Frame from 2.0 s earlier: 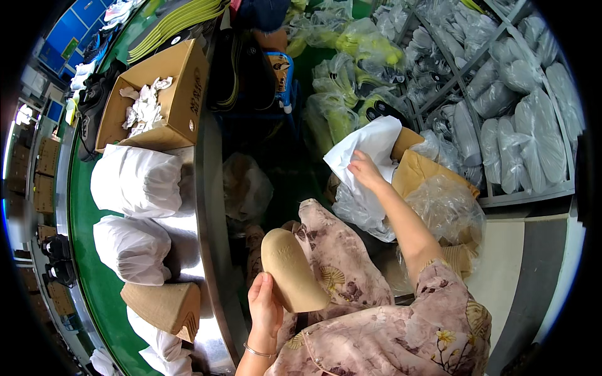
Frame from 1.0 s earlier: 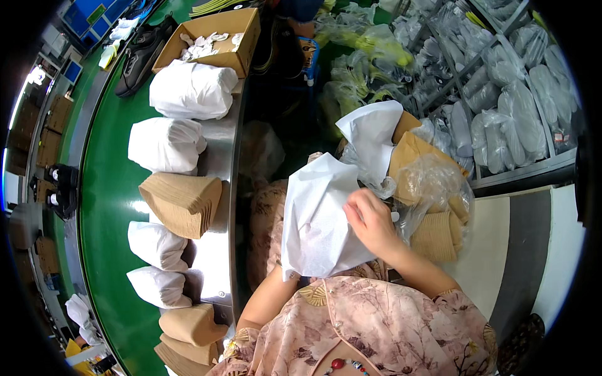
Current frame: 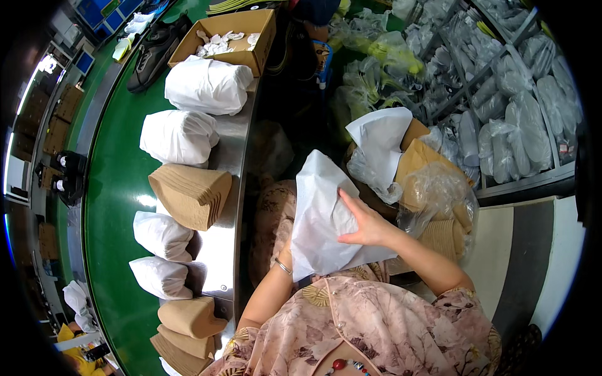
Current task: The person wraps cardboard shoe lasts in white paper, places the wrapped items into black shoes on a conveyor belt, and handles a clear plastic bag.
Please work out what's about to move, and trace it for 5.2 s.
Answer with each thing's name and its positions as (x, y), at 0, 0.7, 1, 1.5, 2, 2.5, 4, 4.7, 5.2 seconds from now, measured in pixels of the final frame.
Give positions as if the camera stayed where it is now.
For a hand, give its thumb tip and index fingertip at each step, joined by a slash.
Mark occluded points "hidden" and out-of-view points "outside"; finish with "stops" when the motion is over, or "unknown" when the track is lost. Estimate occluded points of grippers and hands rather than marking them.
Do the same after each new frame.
white wrapping paper sheet: (325, 216) (352, 181) (329, 169) (309, 185) (311, 176) (256, 131) (252, 36) outside (160, 20)
left hand: (316, 206)/(330, 204) (292, 202)/(289, 194) (325, 186)/(310, 176) (281, 195)/(311, 173) (284, 207)/(328, 163) (278, 179)/(285, 134) (299, 47)/(283, 46) (168, 15)/(134, 28) (126, 31)/(144, 27)
right hand: (343, 238)/(343, 191) (355, 217)/(354, 183) (329, 225)/(331, 192) (345, 175)/(334, 169) (357, 163)/(340, 157) (328, 201)/(322, 149) (316, 61)/(293, 57) (212, 2)/outside (173, 18)/(184, 3)

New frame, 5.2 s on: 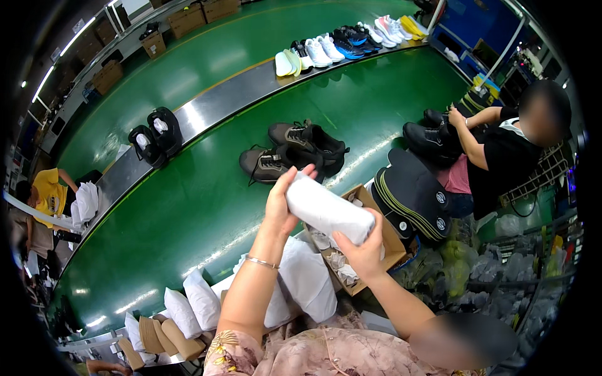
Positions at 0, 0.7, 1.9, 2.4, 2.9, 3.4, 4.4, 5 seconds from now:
white wrapping paper sheet: (329, 209) (341, 147) hidden hidden hidden hidden hidden hidden
white paper-wrapped shoe form: (202, 300) (202, 300) (202, 300) (202, 300) (202, 300) (202, 300) (172, 321) (234, 259)
black and grey shoe: (307, 141) (299, 135) (290, 144) (283, 146) (276, 153) (235, 197) (235, 197) hidden
left hand: (295, 166)/(315, 169) (311, 140)/(297, 134) (298, 140)/(294, 144) (294, 141)/(290, 145) (304, 143)/(285, 134) (185, 364)/(184, 361) (161, 331)/(171, 312) (218, 259)/(230, 246)
right hand: (336, 237)/(361, 213) (355, 160)/(362, 142) (308, 156)/(306, 148) (298, 154)/(299, 156) (328, 152)/(322, 145) (217, 331)/(213, 326) (192, 344)/(169, 320) (252, 287)/(266, 250)

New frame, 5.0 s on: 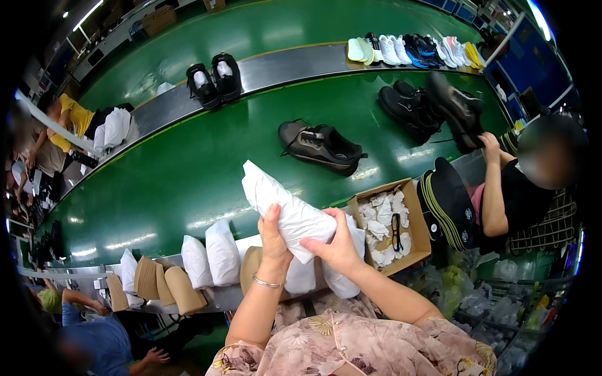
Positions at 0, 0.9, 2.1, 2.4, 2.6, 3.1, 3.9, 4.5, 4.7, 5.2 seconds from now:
white paper-wrapped shoe form: (287, 211) (337, 148) (330, 138) (329, 136) (359, 128) (349, 130) stops
black and grey shoe: (321, 147) (308, 148) (302, 146) (322, 140) (352, 129) (343, 132) stops
black sneaker: (406, 114) (406, 114) (406, 114) (406, 114) (403, 110) (392, 122) (384, 132) (385, 133) (378, 132) (380, 126)
left hand: (277, 206)/(287, 198) (311, 143)/(306, 133) (302, 140)/(300, 137) (316, 127)/(313, 122) (348, 121)/(345, 112) (395, 118)/(386, 102) (380, 115)/(378, 110) (382, 119)/(380, 110) (378, 115)/(372, 107) (384, 152)/(379, 128)
right hand: (303, 243)/(322, 211) (355, 153)/(350, 139) (306, 155)/(306, 150) (365, 130)/(362, 121) (416, 130)/(416, 119) (405, 133)/(409, 127) (391, 110)/(389, 110) (394, 112)/(391, 112) (390, 109)/(388, 110) (410, 113)/(407, 108)

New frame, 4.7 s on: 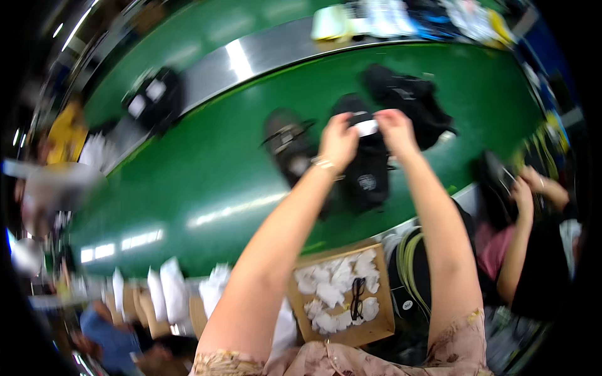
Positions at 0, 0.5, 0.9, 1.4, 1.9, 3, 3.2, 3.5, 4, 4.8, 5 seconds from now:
white paper-wrapped shoe form: (174, 290) (174, 290) (176, 277) (143, 268) (150, 287) (498, 199) (483, 168) (470, 179) (451, 172) (416, 149) hidden
black sneaker: (361, 152) (344, 155) stops
black sneaker: (409, 103) (409, 103) (409, 103) (409, 103) (409, 103) (409, 103) (409, 103) (409, 125) (416, 133) (415, 126) (416, 131)
left hand: (358, 130)/(351, 116) (261, 285)/(232, 263) (186, 294)/(164, 286) (161, 306)/(140, 290) (119, 294)/(152, 268) (421, 179)/(408, 157) (430, 157)/(431, 130) (419, 162)/(423, 159) (419, 133)/(416, 121) (427, 132)/(421, 126) (427, 131)/(422, 124)
right hand: (382, 118)/(380, 118) (397, 145)/(394, 134) (177, 305)/(173, 299) (169, 289)/(173, 283) (180, 297)/(173, 291) (496, 227)/(517, 217) (486, 196)/(507, 185) (474, 202)/(493, 189) (462, 185)/(474, 169) (420, 162)/(429, 148) (417, 153)/(424, 144)

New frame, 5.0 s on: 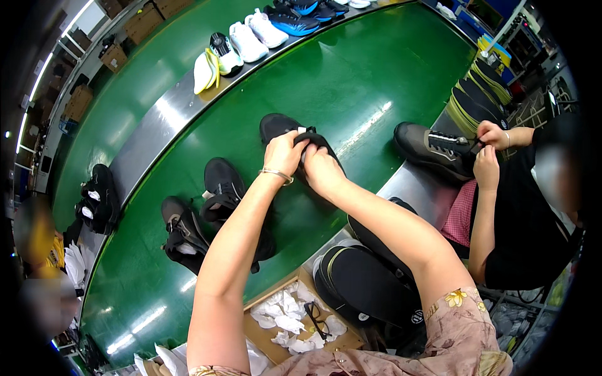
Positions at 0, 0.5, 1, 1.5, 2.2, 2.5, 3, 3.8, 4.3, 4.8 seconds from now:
white paper-wrapped shoe form: (171, 361) (171, 361) (171, 361) (171, 361) (159, 352) (124, 315) (125, 354) (210, 316) (312, 283) (296, 290)
black sneaker: (226, 196) (226, 196) (226, 196) (226, 196) (226, 196) (226, 196) (226, 196) (226, 196) (216, 224) (212, 237)
black sneaker: (299, 143) (302, 157) (319, 143) (292, 179) stops
left hand: (305, 140)/(300, 134) (310, 140)/(299, 140) (182, 245)/(172, 231) (174, 371)/(160, 366) (182, 373)/(161, 370) (127, 351)/(120, 333) (111, 365)/(114, 348) (183, 305)/(182, 293) (240, 233)/(228, 230) (191, 198)/(189, 206)
right hand: (311, 163)/(315, 151) (308, 161)/(308, 147) (336, 135)/(336, 131) (192, 348)/(189, 343) (164, 364)/(167, 358) (124, 315)/(130, 316) (117, 349)/(125, 353) (225, 340)/(239, 313) (339, 301)/(362, 274) (326, 309)/(348, 280)

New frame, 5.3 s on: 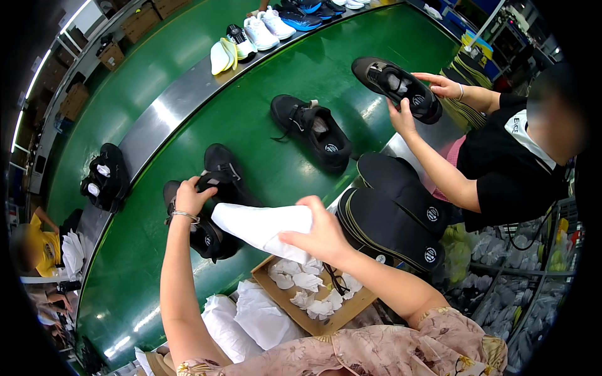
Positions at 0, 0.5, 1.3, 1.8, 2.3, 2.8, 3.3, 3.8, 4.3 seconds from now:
white paper-wrapped shoe form: (320, 126) (320, 126) (320, 126) (320, 126) (320, 126) (320, 126) (320, 126) (320, 126) (269, 140)
white paper-wrapped shoe form: (265, 228) (234, 211) hidden hidden (228, 206) hidden hidden hidden (206, 205)
black and grey shoe: (196, 226) (196, 226) (196, 226) (196, 226) (196, 226) (190, 199) (155, 200) (318, 63) (318, 63)
black sneaker: (229, 183) (227, 194) (224, 195) (215, 193) (209, 206) stops
black sneaker: (311, 133) (311, 133) (311, 133) (311, 133) (311, 133) (311, 133) (311, 133) (311, 133) (267, 154)
left hand: (213, 192)/(200, 179) (220, 188)/(220, 180) (223, 196)/(228, 184) (228, 191)/(223, 182) (168, 232)/(152, 225) (200, 199)/(192, 203) (177, 205)/(171, 201) (257, 161)/(238, 158) (236, 246)/(225, 241)
right hand: (283, 236)/(299, 208) (253, 211)/(256, 191) (246, 209)/(240, 198) (247, 239)/(247, 231) (240, 277)/(234, 273) (214, 296)/(188, 284) (349, 123)/(341, 113) (309, 195)/(301, 180) (284, 179)/(284, 164)

